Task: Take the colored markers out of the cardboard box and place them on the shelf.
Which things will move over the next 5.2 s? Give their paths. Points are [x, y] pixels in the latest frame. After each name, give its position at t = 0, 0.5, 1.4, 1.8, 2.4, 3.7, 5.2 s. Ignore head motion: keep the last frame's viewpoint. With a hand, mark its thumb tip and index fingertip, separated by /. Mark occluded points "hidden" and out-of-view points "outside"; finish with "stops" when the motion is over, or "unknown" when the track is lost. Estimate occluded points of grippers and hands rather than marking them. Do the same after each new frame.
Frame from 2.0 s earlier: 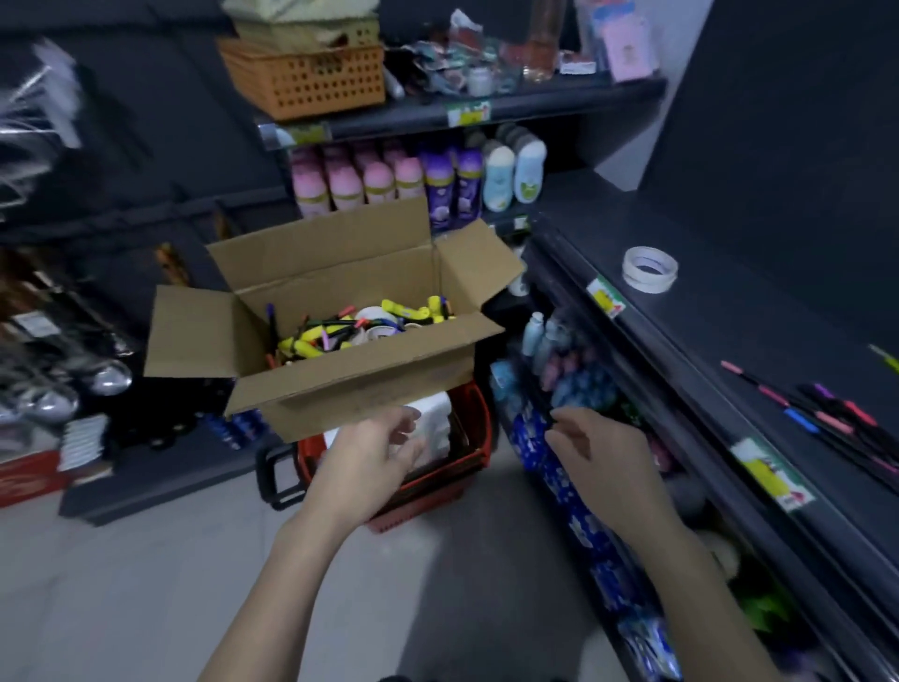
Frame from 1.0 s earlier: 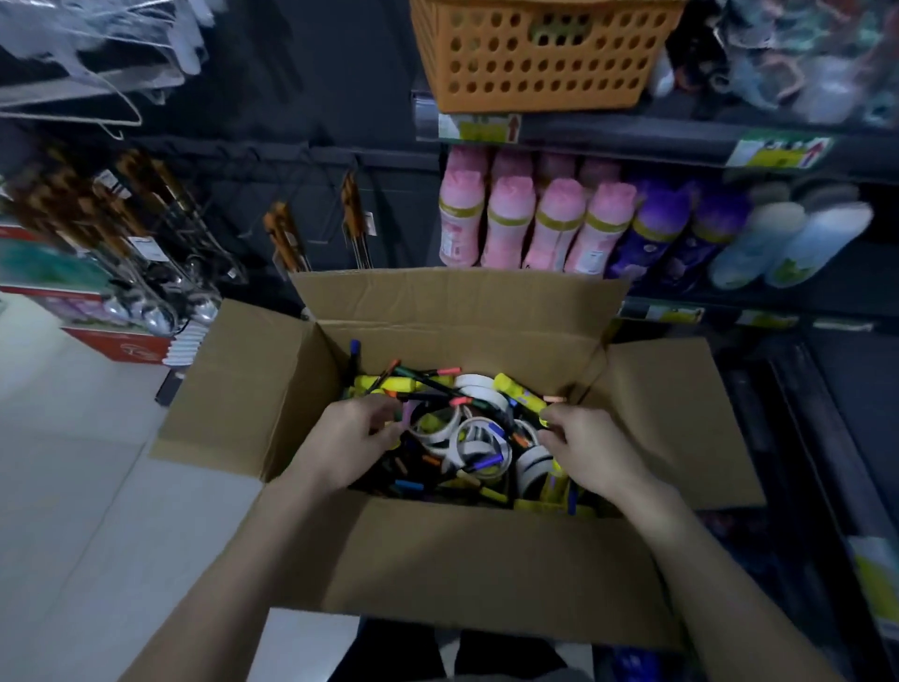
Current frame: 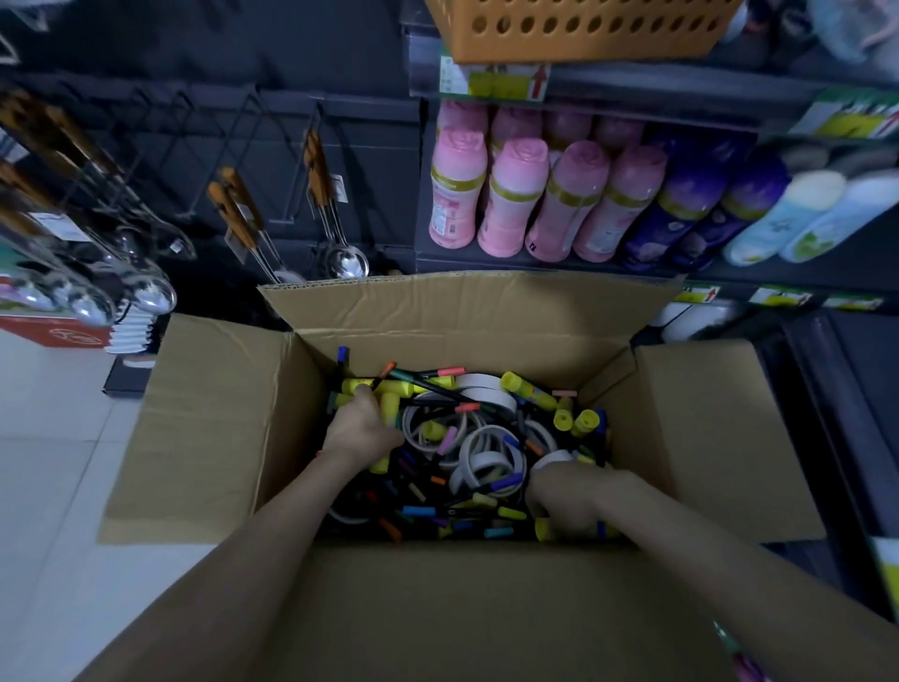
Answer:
bunch of yellow glue sticks: [386, 418] [397, 399] [391, 402] [397, 400] [400, 388] [387, 392] [646, 629]
bunch of yellow glue sticks: [546, 529] [576, 458] [567, 495] [560, 481] [545, 438] [556, 441] outside
left hand: [398, 434]/[372, 407] [370, 408]/[382, 366] [364, 402]/[381, 377] [375, 421]/[375, 403] [415, 397]/[402, 389] [397, 403]/[389, 399] outside
right hand: [560, 509]/[561, 516] [536, 406]/[538, 400] [573, 476]/[566, 473] [555, 459]/[562, 458] [563, 405]/[560, 396] [556, 409]/[560, 413] outside

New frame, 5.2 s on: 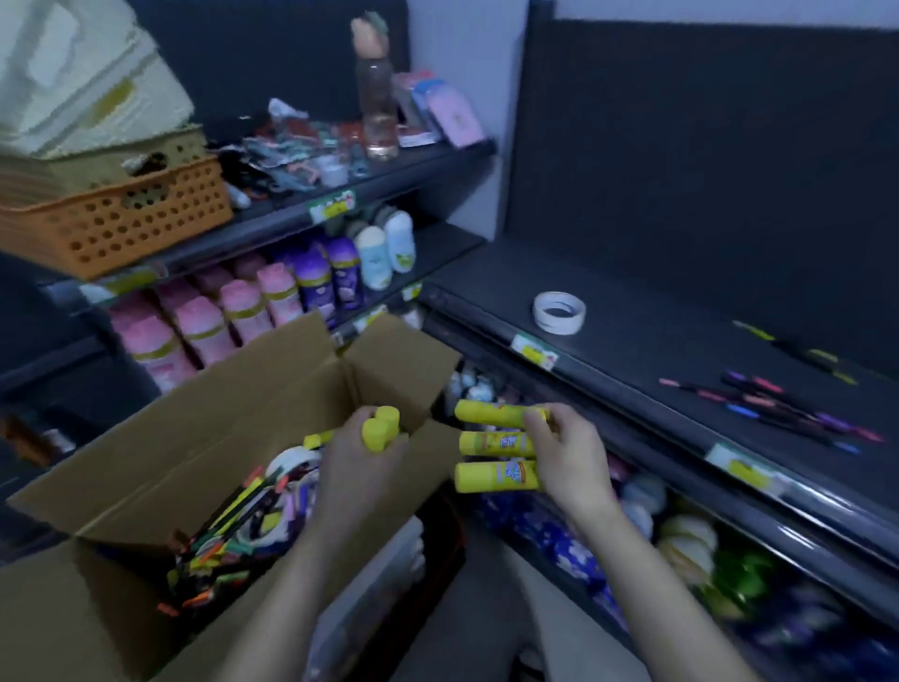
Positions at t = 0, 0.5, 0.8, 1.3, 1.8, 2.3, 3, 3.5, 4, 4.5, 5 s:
bunch of yellow glue sticks: [379, 429] [797, 475] outside outside outside outside outside stops
bunch of yellow glue sticks: [497, 444] outside outside outside outside outside outside outside outside outside outside
left hand: [410, 434]/[397, 431] [789, 493]/[759, 483] outside outside outside outside outside outside outside outside outside
right hand: [528, 406]/[520, 416] outside outside outside outside outside outside outside outside outside outside

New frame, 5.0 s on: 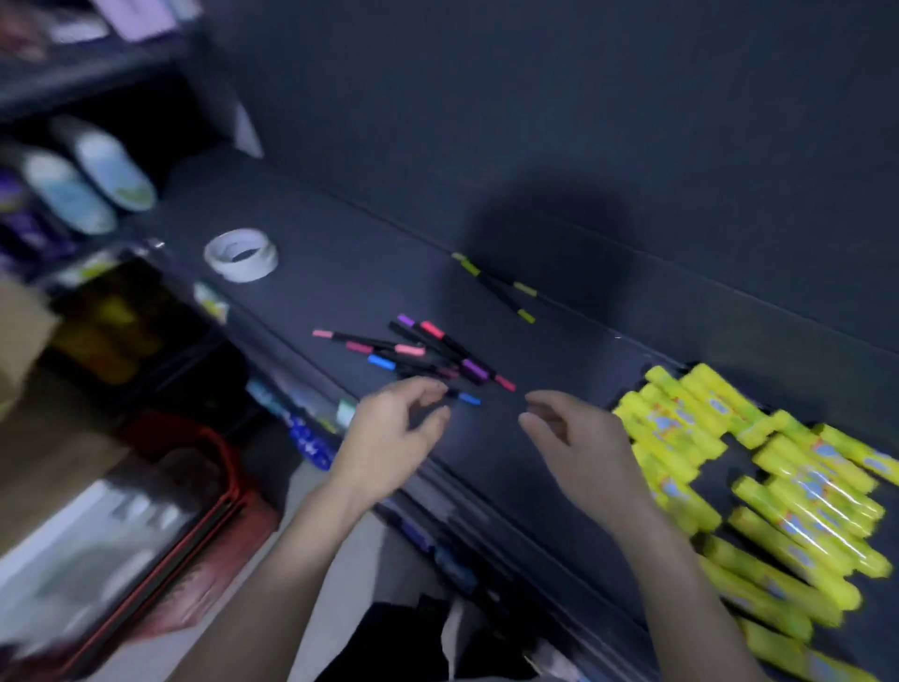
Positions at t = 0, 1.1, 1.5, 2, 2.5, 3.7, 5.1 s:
left hand: [447, 412]/[449, 392] outside outside outside outside outside outside
right hand: [523, 419]/[521, 398] outside outside outside outside outside outside

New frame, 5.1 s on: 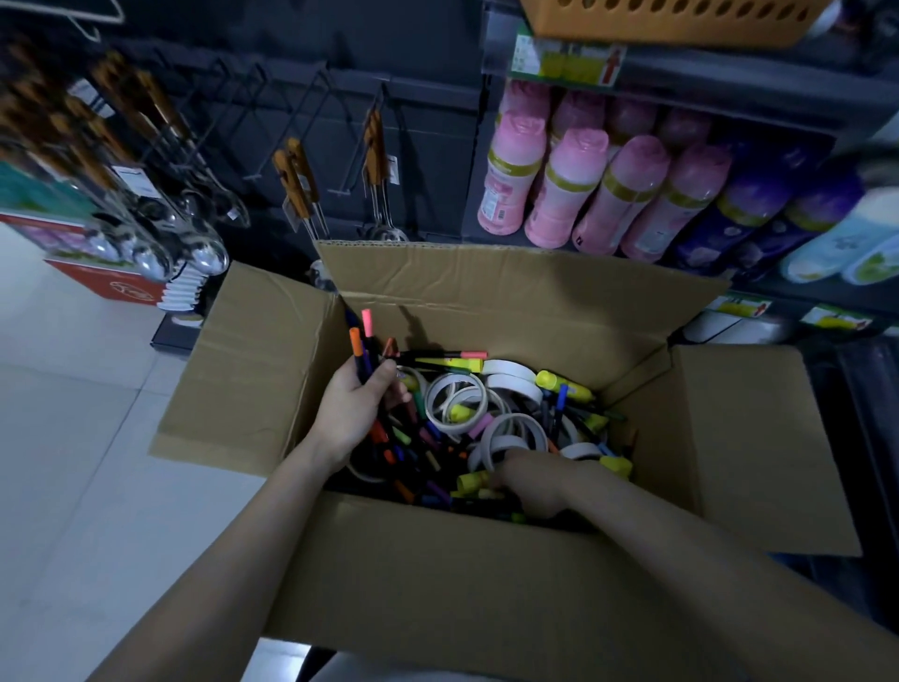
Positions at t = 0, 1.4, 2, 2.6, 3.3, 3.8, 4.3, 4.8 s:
bunch of markers with orange, purple and pink caps: [364, 359] [387, 386] [380, 401] [400, 387] [657, 389] outside outside outside
bunch of markers with blue and yellow caps: [499, 492] [455, 398] [477, 390] [515, 403] outside hidden hidden hidden
left hand: [389, 362]/[396, 380] [392, 413]/[380, 405] [386, 415]/[388, 422] [422, 405]/[429, 393] [688, 422]/[665, 443] outside outside outside
right hand: [527, 487]/[493, 486] [446, 401]/[445, 422] [459, 380]/[457, 388] [496, 381]/[492, 386] outside unknown

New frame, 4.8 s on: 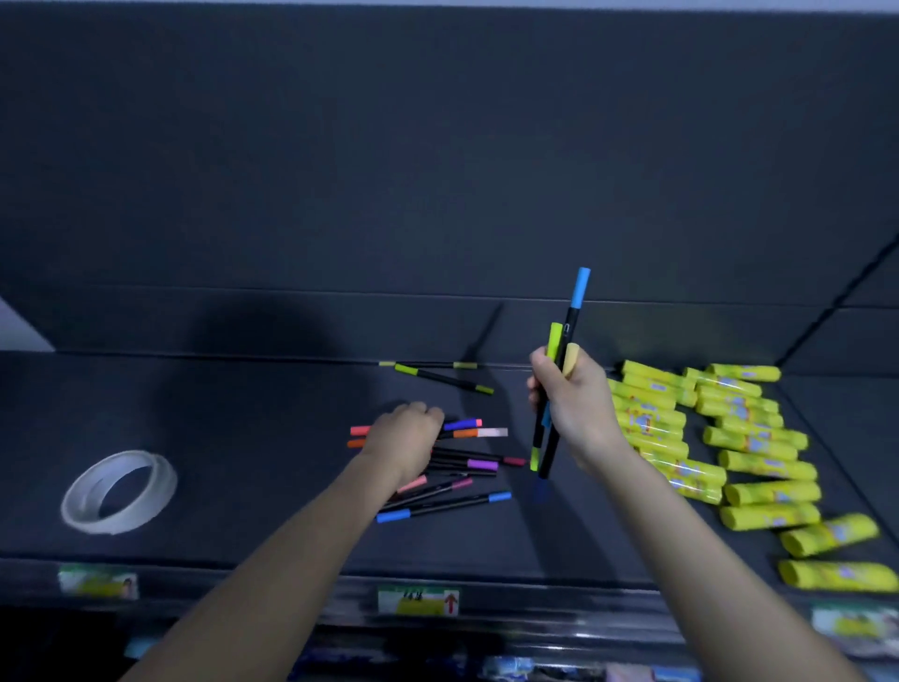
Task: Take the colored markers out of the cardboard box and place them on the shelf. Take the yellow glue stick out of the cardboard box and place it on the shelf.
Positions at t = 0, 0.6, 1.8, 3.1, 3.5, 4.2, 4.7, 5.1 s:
bunch of markers with orange, purple and pink caps: [433, 432] [455, 430] [423, 419] stops
bunch of markers with blue and yellow caps: [558, 382] [538, 364] [451, 420] [425, 398] stops
left hand: [415, 431]/[429, 421] [454, 439]/[446, 418] [374, 430]/[368, 410] outside outside unknown
right hand: [537, 354]/[537, 363] [517, 341]/[514, 347] [406, 418]/[419, 394] outside outside outside outside outside

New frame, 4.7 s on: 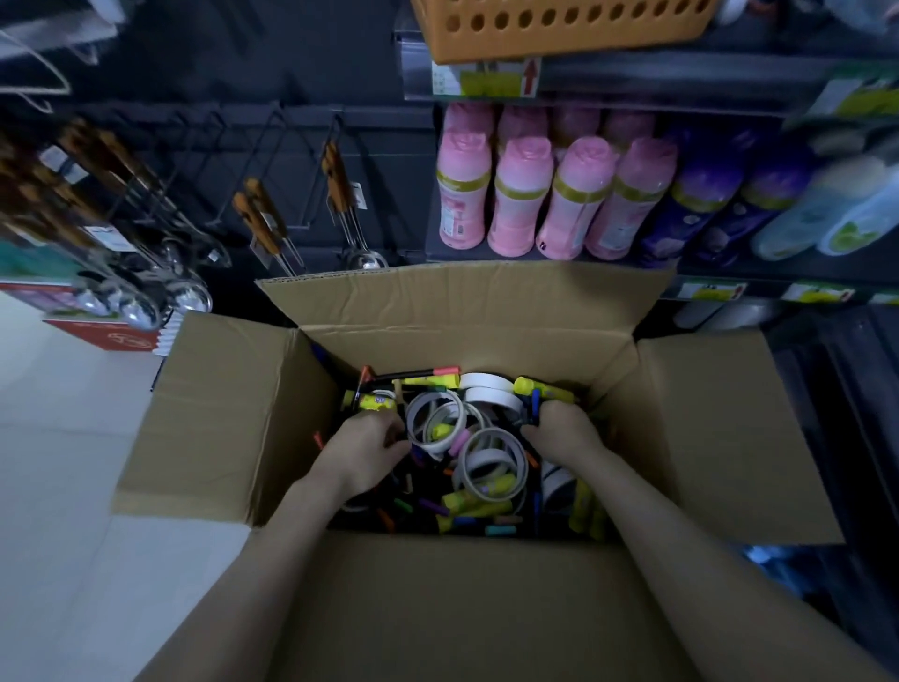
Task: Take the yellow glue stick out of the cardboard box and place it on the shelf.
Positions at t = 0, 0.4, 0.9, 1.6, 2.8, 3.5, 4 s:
bunch of white tape rolls: [471, 447] [477, 449] [469, 443] [458, 420] [559, 426] outside outside
nested white tape rolls: [556, 481] [556, 481] [552, 465] [544, 453] [727, 481] outside outside
left hand: [409, 437]/[403, 432] [496, 463]/[463, 412] [474, 453]/[457, 451] [455, 426]/[448, 407] [561, 411]/[570, 402] outside outside
right hand: [522, 427]/[544, 441] [534, 431]/[547, 436] [561, 487]/[539, 444] [553, 478]/[545, 448] [786, 461]/[775, 439] outside outside

